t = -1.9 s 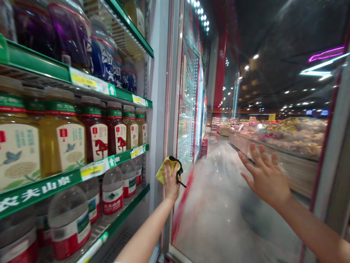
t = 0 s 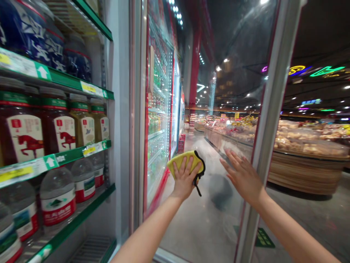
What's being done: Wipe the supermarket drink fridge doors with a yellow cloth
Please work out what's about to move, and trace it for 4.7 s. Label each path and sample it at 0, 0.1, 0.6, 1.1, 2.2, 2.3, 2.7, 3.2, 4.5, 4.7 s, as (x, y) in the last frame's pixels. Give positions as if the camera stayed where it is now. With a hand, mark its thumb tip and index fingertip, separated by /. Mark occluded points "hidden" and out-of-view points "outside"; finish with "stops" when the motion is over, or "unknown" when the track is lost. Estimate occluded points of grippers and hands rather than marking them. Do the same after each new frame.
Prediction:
yellow cloth with black trim: (186, 165) (182, 173) (193, 151) (195, 151) (212, 175) (214, 172) (226, 174) (246, 158) (230, 167) (230, 169)
left hand: (195, 178)/(200, 164) (190, 185)/(196, 172) (205, 161)/(206, 145) (207, 160)/(206, 144) (219, 189)/(231, 178) (222, 186)/(232, 173) (232, 187)/(247, 176) (260, 174)/(269, 156) (241, 182)/(247, 166) (237, 184)/(248, 169)
right hand: (230, 171)/(220, 161) (231, 171)/(221, 161) (235, 170)/(222, 161) (250, 176)/(236, 168) (264, 185)/(252, 178) (265, 186)/(253, 179) (272, 190)/(256, 180) (295, 179)/(280, 161) (286, 193)/(269, 178) (282, 193)/(265, 179)

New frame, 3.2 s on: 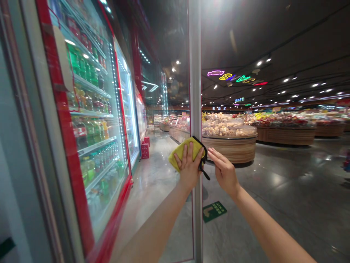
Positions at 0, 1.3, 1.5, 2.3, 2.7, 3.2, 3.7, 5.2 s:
yellow cloth with black trim: (188, 154) (178, 166) (179, 168) (165, 187) (143, 176) (134, 184) (133, 195) (93, 207)
left hand: (200, 166)/(202, 148) (189, 177)/(190, 161) (186, 180)/(192, 163) (172, 198)/(180, 185) (156, 185)/(156, 169) (147, 193)/(148, 177) (143, 204)/(147, 188) (96, 216)/(109, 202)
right hand: (216, 163)/(205, 152) (214, 176)/(202, 167) (211, 177)/(200, 169) (198, 186)/(186, 179) (190, 192)/(176, 178) (186, 193)/(175, 181) (171, 205)/(156, 191) (145, 198)/(136, 187)

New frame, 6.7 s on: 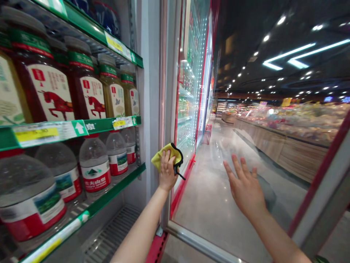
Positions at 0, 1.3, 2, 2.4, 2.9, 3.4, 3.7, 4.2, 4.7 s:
yellow cloth with black trim: (167, 158) (192, 168) (220, 174) (218, 155) (224, 188) (242, 199) (253, 174) (264, 189) (283, 190)
left hand: (175, 166)/(175, 155) (202, 173)/(200, 161) (228, 188)/(235, 173) (229, 163)/(227, 146) (228, 201)/(237, 188) (246, 211)/(262, 205) (266, 191)/(274, 175) (268, 202)/(287, 192) (292, 208)/(307, 196)
right hand: (235, 178)/(222, 161) (258, 205)/(259, 192) (268, 211)/(264, 197) (275, 214)/(263, 198) (302, 213)/(284, 199) (323, 217)/(304, 203) (338, 218)/(324, 203) outside/(341, 203) outside

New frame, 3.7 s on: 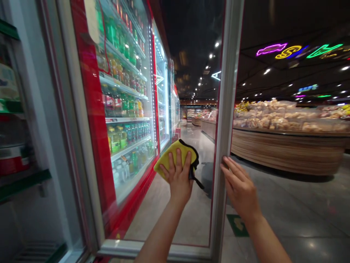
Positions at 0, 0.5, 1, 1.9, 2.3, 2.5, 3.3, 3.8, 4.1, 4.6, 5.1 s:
yellow cloth with black trim: (176, 159) (188, 171) (202, 167) (214, 135) (210, 172) (210, 200) (195, 200) (170, 186) (171, 174) (169, 181) (159, 187)
left hand: (190, 173)/(189, 154) (194, 183)/(203, 168) (210, 182)/(216, 166) (222, 153)/(231, 137) (217, 188)/(226, 178) (213, 212)/(224, 206) (199, 212)/(209, 199) (181, 195)/(179, 180) (177, 189)/(181, 171) (175, 195)/(180, 177) (168, 198)/(168, 180)
right hand: (226, 176)/(216, 166) (235, 174)/(225, 162) (246, 172)/(240, 162) (252, 172)/(247, 159) (255, 171)/(248, 160) (256, 171)/(249, 159) (237, 174)/(227, 165) (218, 180)/(207, 173) (216, 179)/(207, 170) (201, 192)/(191, 177) (192, 196)/(184, 182)

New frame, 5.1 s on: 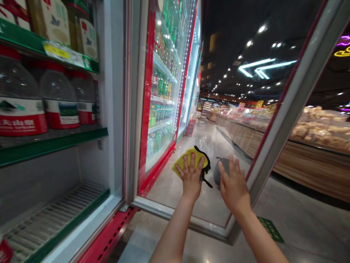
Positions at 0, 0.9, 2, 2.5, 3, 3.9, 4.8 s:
yellow cloth with black trim: (191, 163) (152, 175) (130, 132) (134, 173) (135, 164) (146, 173) (183, 178)
left hand: (197, 175)/(202, 158) (163, 175)/(154, 165) (142, 142)/(140, 127) (145, 173)/(138, 164) (147, 167)/(140, 156) (159, 174)/(151, 165) (190, 186)/(196, 177)
right hand: (224, 178)/(219, 164) (220, 175)/(217, 163) (216, 175)/(216, 163) (216, 174)/(217, 163) unknown

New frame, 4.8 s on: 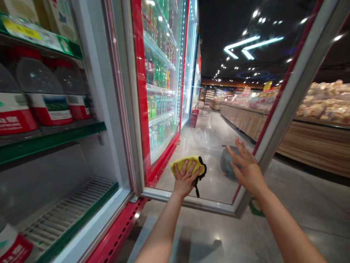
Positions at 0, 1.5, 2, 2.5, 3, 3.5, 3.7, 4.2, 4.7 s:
yellow cloth with black trim: (188, 167) (225, 166) (229, 165) (242, 171) (254, 150) (236, 191) (237, 185) (228, 182) (212, 185)
left hand: (196, 176)/(201, 166) (228, 177)/(243, 169) (233, 175)/(247, 168) (242, 183)/(260, 175) (261, 164)/(279, 153) (238, 200)/(253, 198) (235, 192)/(251, 190) (231, 189)/(243, 186) (213, 191)/(225, 189)
right hand: (234, 162)/(226, 147) (273, 178)/(252, 167) (280, 180)/(258, 168) (292, 176)/(272, 163) (304, 176)/(290, 162) (300, 177)/(284, 167) (292, 175)/(277, 167) (275, 172)/(259, 167) (249, 177)/(232, 168)

